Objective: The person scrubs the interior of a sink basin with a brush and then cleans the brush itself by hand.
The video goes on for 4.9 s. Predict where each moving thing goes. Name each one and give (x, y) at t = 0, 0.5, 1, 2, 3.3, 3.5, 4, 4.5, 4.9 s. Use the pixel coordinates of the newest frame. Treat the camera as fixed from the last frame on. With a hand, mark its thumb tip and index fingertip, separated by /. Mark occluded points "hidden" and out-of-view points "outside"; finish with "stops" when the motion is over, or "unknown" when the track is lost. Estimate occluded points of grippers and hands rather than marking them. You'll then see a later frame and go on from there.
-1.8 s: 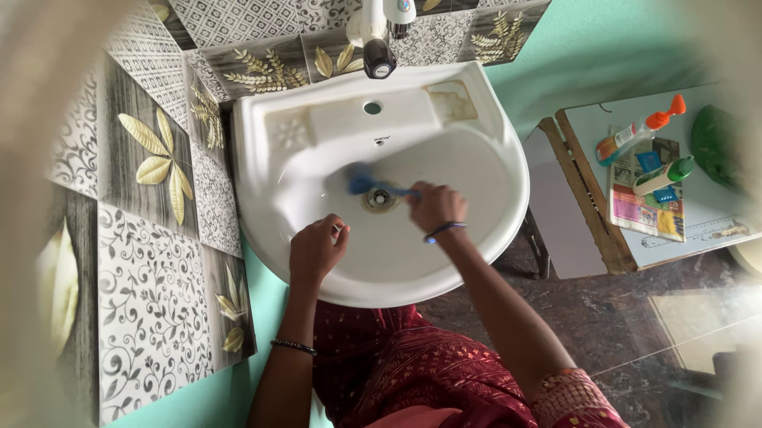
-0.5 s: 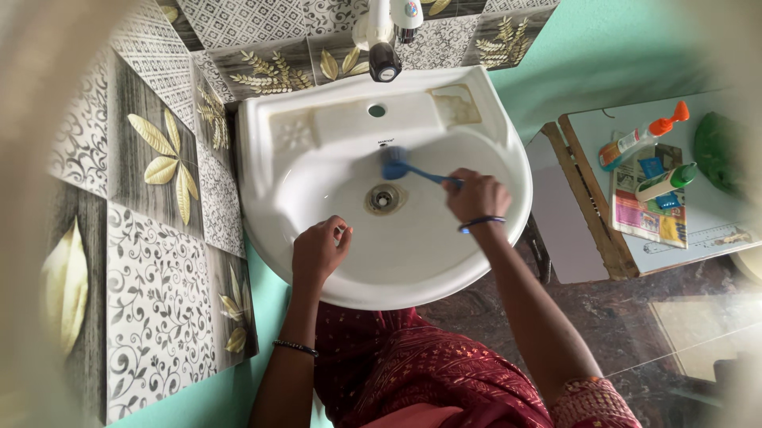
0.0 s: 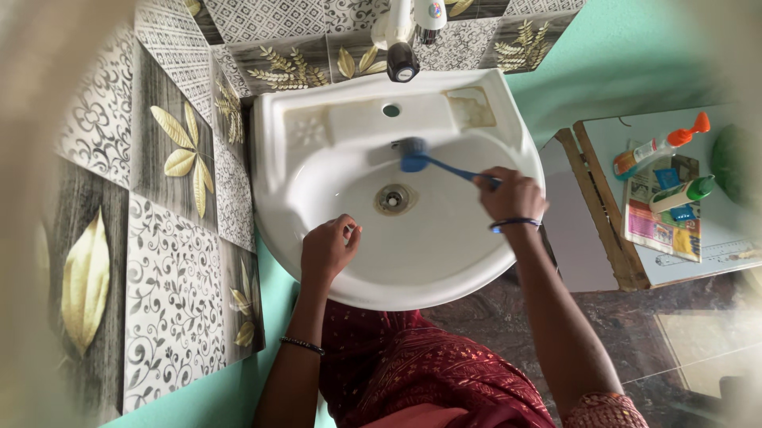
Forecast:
blue long-handled scrub brush: (446, 168) (379, 174) (447, 144) (469, 144) (357, 146) (332, 138) (356, 138) (356, 155) (327, 147)
left hand: (358, 228)/(350, 229) (356, 229)/(350, 230) (357, 226)/(349, 227) (359, 222)/(355, 223) (330, 211)/(332, 211) stops
right hand: (478, 179)/(483, 179) (413, 181)/(418, 178) (494, 180)/(485, 191) (485, 178)/(490, 173) (372, 171)/(381, 171) (346, 164)/(357, 162) (373, 164)/(383, 160) (380, 185)/(389, 182) (346, 179)/(358, 174)

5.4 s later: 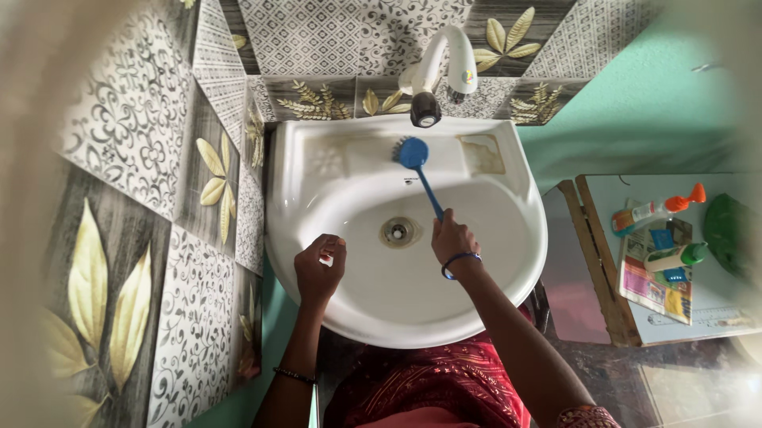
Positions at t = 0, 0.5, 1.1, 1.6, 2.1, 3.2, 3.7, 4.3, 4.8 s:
blue long-handled scrub brush: (426, 187) (380, 200) (413, 199) (466, 201) (470, 179) (449, 171) (480, 198) (495, 195) (475, 173)
right hand: (435, 221)/(445, 222) (394, 238)/(406, 228) (422, 235)/(431, 232) (470, 228)/(480, 231) (472, 209)/(480, 199) (458, 202)/(463, 193) (477, 228)/(483, 224) (493, 220)/(501, 215) (471, 198)/(478, 195)

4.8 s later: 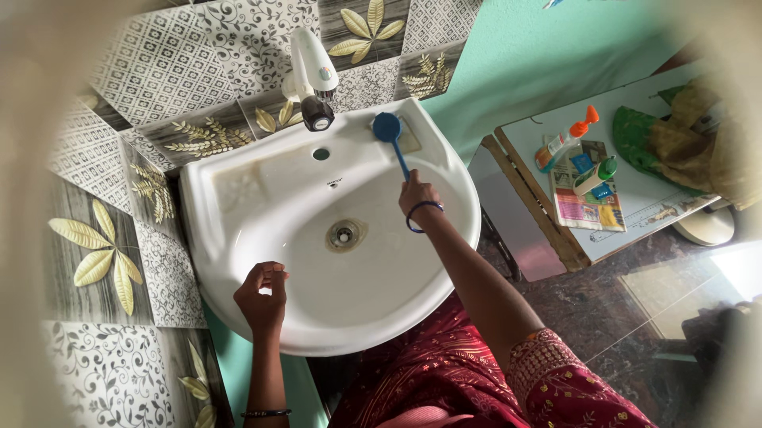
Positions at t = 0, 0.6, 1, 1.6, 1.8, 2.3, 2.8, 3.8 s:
blue long-handled scrub brush: (400, 158) (358, 172) (334, 179) (260, 210) (280, 217) (272, 223) (258, 214) (375, 190)
right hand: (404, 183)/(411, 178) (367, 199)/(375, 194) (340, 210)/(350, 205) (281, 236)/(289, 228) (307, 242)/(313, 232) (301, 246)/(307, 236) (287, 240)/(295, 231) (389, 223)/(398, 220)

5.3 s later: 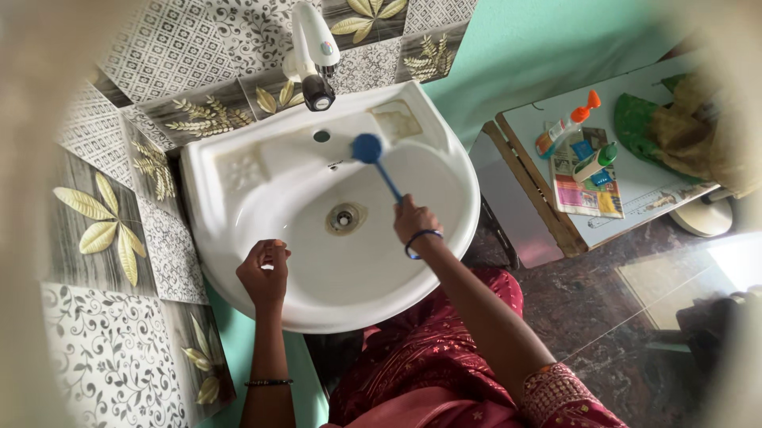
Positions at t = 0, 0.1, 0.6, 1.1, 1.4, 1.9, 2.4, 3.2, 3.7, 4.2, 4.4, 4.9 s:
blue long-handled scrub brush: (387, 178) (418, 176) (436, 183) (443, 176) (441, 166) (411, 137) (412, 157) (441, 142) (446, 156) (465, 185) (456, 155) (394, 138)
left hand: (278, 241)/(283, 245) (279, 239)/(284, 243) (296, 241)/(295, 241) (428, 254)/(420, 232) (431, 244)/(424, 236) (429, 245)/(419, 237) (441, 223)/(420, 197) (402, 192)/(404, 176) (410, 190)/(405, 183) (414, 182)/(407, 173) (422, 186)/(415, 173) (379, 181)/(373, 173)
right hand: (398, 205)/(407, 205) (421, 200)/(430, 204) (447, 209)/(454, 197) (442, 210)/(453, 192) (443, 197)/(452, 184) (413, 163)/(418, 154) (407, 182)/(406, 182) (397, 170)/(409, 171) (405, 167)/(416, 177) (417, 173)/(425, 190) (414, 158)/(427, 171) (361, 149)/(372, 159)

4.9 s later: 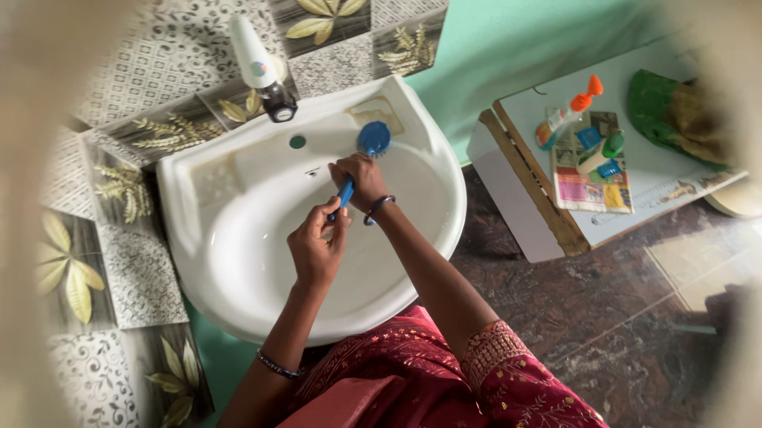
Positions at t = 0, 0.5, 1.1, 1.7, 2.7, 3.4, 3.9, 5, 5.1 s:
blue long-handled scrub brush: (364, 159) (345, 174) (282, 176) (276, 170) (241, 198) (298, 181) (369, 156) (400, 172) (391, 161)
left hand: (344, 211)/(338, 203) (312, 215)/(296, 207) (265, 230)/(260, 247) (252, 225)/(252, 237) (223, 254)/(220, 266) (273, 238)/(267, 249) (339, 203)/(330, 209) (363, 215)/(351, 218) (359, 215)/(349, 221)
right hand: (333, 169)/(346, 179) (308, 195)/(325, 203) (260, 220)/(268, 219) (255, 215)/(262, 214) (220, 247)/(230, 242) (266, 218)/(277, 223) (334, 181)/(343, 191) (356, 185)/(371, 198) (351, 184)/(364, 191)

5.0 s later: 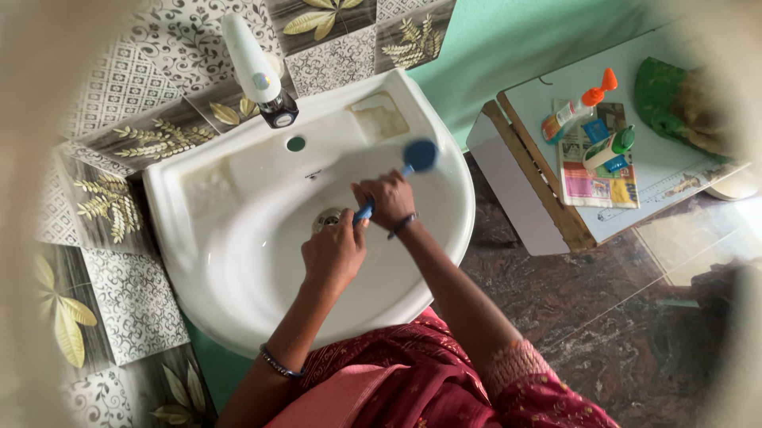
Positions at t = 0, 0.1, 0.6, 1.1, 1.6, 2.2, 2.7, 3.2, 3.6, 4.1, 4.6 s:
blue long-handled scrub brush: (402, 172) (392, 161) (421, 212) (412, 240) (384, 256) (375, 257) (382, 230) (377, 240) (353, 232) (288, 253) (365, 247)
left hand: (364, 221)/(351, 224) (360, 221)/(349, 227) (364, 234)/(346, 235) (352, 247)/(336, 247) (337, 253)/(322, 254) (328, 252)/(309, 257) (338, 254)/(324, 265) (334, 263)/(316, 268) (325, 269)/(314, 274) (277, 288)/(265, 290) (324, 284)/(315, 286)
right hand: (355, 187)/(370, 200) (349, 185)/(363, 193) (365, 208)/(382, 224) (353, 234)/(364, 241) (330, 256)/(332, 250) (323, 256)/(324, 253) (339, 251)/(340, 248) (335, 261)/(341, 257) (327, 264)/(333, 260) (270, 283)/(269, 277) (331, 275)/(335, 272)

